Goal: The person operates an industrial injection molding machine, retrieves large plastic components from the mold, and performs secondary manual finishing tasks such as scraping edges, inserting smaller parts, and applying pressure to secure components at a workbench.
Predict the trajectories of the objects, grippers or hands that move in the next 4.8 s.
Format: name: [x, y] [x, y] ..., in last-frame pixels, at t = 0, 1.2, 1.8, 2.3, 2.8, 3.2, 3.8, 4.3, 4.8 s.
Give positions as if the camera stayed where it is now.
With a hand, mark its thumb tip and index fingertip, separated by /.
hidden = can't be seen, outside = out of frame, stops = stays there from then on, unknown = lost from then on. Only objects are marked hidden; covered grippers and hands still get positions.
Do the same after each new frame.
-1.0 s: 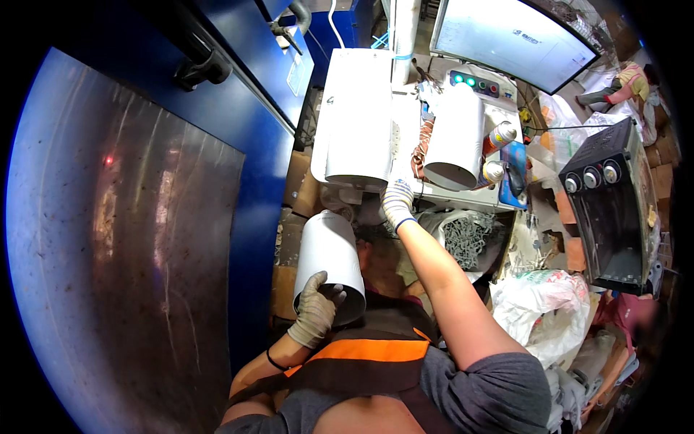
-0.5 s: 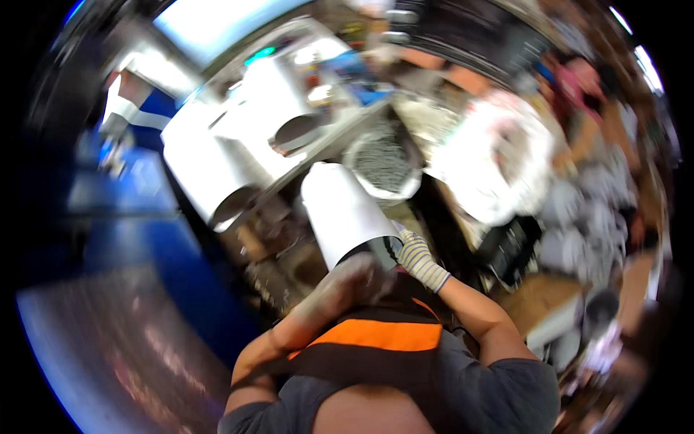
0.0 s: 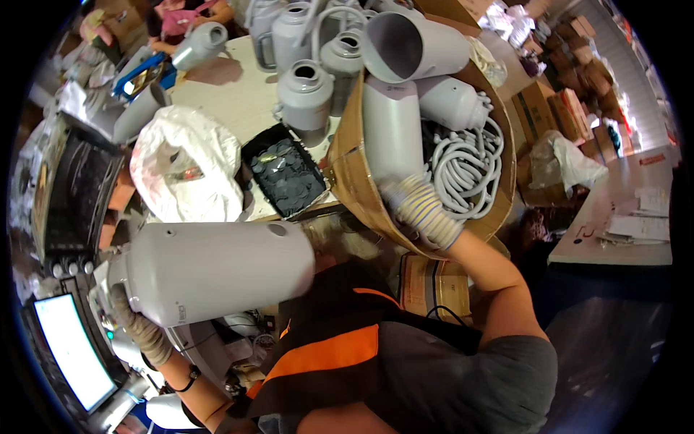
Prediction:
grey plastic jug body: [211, 271] [183, 218] [220, 241] [228, 225] [220, 242] [221, 248] [217, 241] [215, 236] [219, 199]
curved grey plastic handle: hidden [180, 156] [188, 175] [162, 183] [163, 213] [143, 195] [135, 184] [127, 196] [136, 141]
left hand: [122, 289]/[119, 269] [183, 235]/[165, 226] [173, 231]/[191, 221] [193, 230]/[209, 234] [180, 247]/[188, 243] [165, 229]/[180, 215] [174, 238]/[180, 223] [173, 239]/[180, 226] [169, 195]/[167, 186]
right hand: [394, 185]/[389, 178] [204, 168]/[210, 172] [229, 172]/[238, 175] [258, 217]/[274, 194] [249, 239]/[261, 210] [256, 230]/[262, 200] [245, 236]/[253, 208] [235, 222]/[257, 184] [224, 202]/[242, 169]

